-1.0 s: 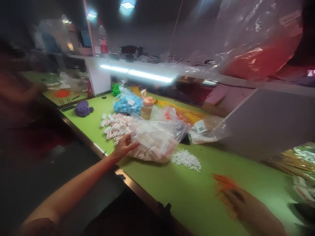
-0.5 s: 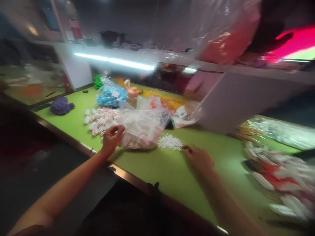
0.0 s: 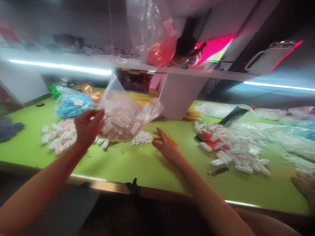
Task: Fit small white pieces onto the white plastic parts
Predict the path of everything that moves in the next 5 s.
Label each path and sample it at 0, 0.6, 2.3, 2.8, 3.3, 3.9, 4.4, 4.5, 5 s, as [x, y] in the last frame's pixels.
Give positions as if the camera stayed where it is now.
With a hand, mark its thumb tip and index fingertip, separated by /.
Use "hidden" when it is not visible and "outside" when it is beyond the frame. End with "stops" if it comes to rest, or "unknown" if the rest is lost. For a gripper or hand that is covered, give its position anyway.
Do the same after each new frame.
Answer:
clear bag of white plastic parts: [121, 118] [189, 113] [100, 140] [87, 154] [112, 157] [116, 157] [115, 157] [114, 157] [112, 159]
thin black knife: [219, 172] [219, 172] [219, 172] hidden hidden hidden [199, 147] [182, 144] [162, 159]
left hand: [104, 113]/[103, 114] [187, 105]/[179, 107] [101, 123]/[99, 116] [97, 142]/[99, 136] [136, 147]/[142, 148] [134, 129]/[135, 126] [136, 131]/[135, 129] [136, 130]/[135, 129] [125, 121]/[124, 121]
right hand: [151, 140]/[154, 128] [198, 119]/[189, 118] [152, 137]/[151, 136] unknown

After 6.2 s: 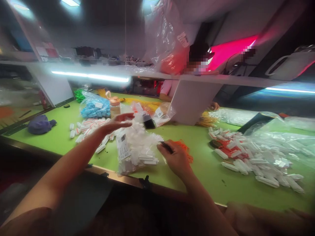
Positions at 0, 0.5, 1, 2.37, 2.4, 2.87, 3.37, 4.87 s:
clear bag of white plastic parts: [136, 148] [132, 148] [118, 141] [150, 168] [152, 168] [152, 168] hidden [155, 170]
thin black knife: [167, 147] [173, 154] [161, 162] [175, 151] [175, 150] [168, 149] [166, 142] [168, 144]
left hand: [131, 123]/[134, 115] [133, 117]/[132, 120] [118, 105]/[115, 111] [164, 143]/[164, 144] stops
right hand: [158, 145]/[160, 150] [160, 149]/[163, 156] [146, 156]/[147, 162] [175, 156]/[171, 160] [175, 154]/[171, 159] [171, 154]/[172, 158] [170, 144]/[171, 149] [172, 149]/[174, 152]

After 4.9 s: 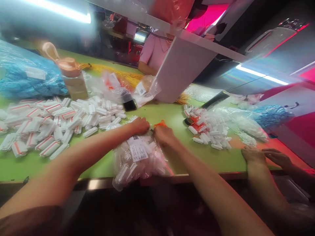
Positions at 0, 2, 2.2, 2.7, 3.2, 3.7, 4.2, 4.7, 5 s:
clear bag of white plastic parts: [139, 157] [140, 157] [143, 161] [142, 161] [148, 160] [147, 164] [150, 158] [166, 161] [181, 153]
thin black knife: [153, 130] [177, 151] [187, 137] [191, 143] stops
left hand: [147, 130]/[145, 132] [155, 130]/[153, 131] [162, 144]/[158, 145] [160, 146]/[155, 147] [161, 141]/[157, 141] [165, 146]/[153, 142] [165, 145]/[156, 145] [156, 129]/[153, 130] [186, 106]/[179, 107]
right hand: [155, 134]/[156, 135] [182, 153]/[180, 159] [190, 141]/[187, 143] [159, 143]/[157, 147] [163, 136]/[160, 142] [158, 137]/[159, 146] [159, 132]/[160, 140] [172, 138]/[155, 129] [184, 182]/[162, 140]

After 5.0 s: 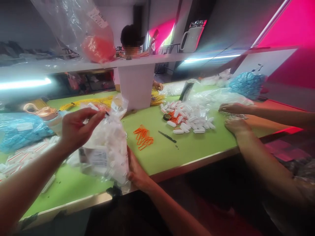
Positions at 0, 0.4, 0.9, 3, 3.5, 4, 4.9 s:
clear bag of white plastic parts: [104, 149] [139, 125] [151, 116] [147, 118] stops
left hand: [104, 115]/[103, 117] [136, 79]/[135, 89] [138, 98]/[136, 102] [115, 156]/[117, 150] [115, 152]/[116, 141] [100, 151]/[104, 144] [109, 149]/[112, 144]
right hand: [135, 174]/[126, 145] [145, 157]/[142, 136] [158, 113]/[157, 114] unknown

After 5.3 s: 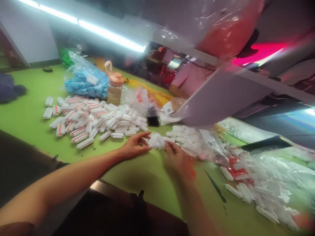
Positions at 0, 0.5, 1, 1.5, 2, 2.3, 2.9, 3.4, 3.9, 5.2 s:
oblong white plastic part: hidden [152, 145] [153, 154] [148, 148] [147, 146] [147, 147] [148, 151] [147, 150] [146, 142] [148, 147]
left hand: [150, 148]/[152, 134] [152, 146]/[154, 138] [152, 151]/[155, 149] [150, 152]/[151, 146] [149, 151]/[148, 145] [149, 152]/[149, 145] [150, 157]/[151, 150] [149, 155]/[150, 149] [149, 147]/[148, 141] [149, 152]/[149, 146]
right hand: [165, 143]/[162, 142] [157, 151]/[154, 147] [153, 157]/[154, 146] [166, 149]/[162, 149] [173, 152]/[171, 153] [168, 150]/[167, 151] [155, 154]/[155, 154] [154, 155]/[152, 154] [152, 152]/[151, 152] [153, 152]/[150, 149]

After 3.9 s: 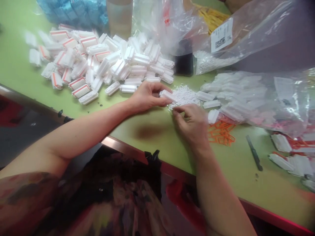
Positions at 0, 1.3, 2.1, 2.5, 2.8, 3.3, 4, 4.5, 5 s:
oblong white plastic part: [168, 96] [169, 104] [167, 96] [170, 105] [169, 107] [168, 102] [170, 99] [167, 96] [167, 97]
left hand: [171, 103]/[172, 95] [172, 110]/[172, 103] [171, 103]/[171, 95] [173, 112]/[173, 105] [173, 113]/[173, 108] [173, 109]/[173, 102] [173, 105]/[173, 97] [173, 101]/[170, 94] [171, 103]/[170, 96]
right hand: [174, 111]/[172, 110] [177, 111]/[173, 107] [173, 110]/[173, 113] [182, 107]/[181, 110] [178, 108]/[178, 110] [180, 111]/[175, 105] [185, 108]/[178, 100] [171, 108]/[170, 110] [184, 106]/[183, 108]

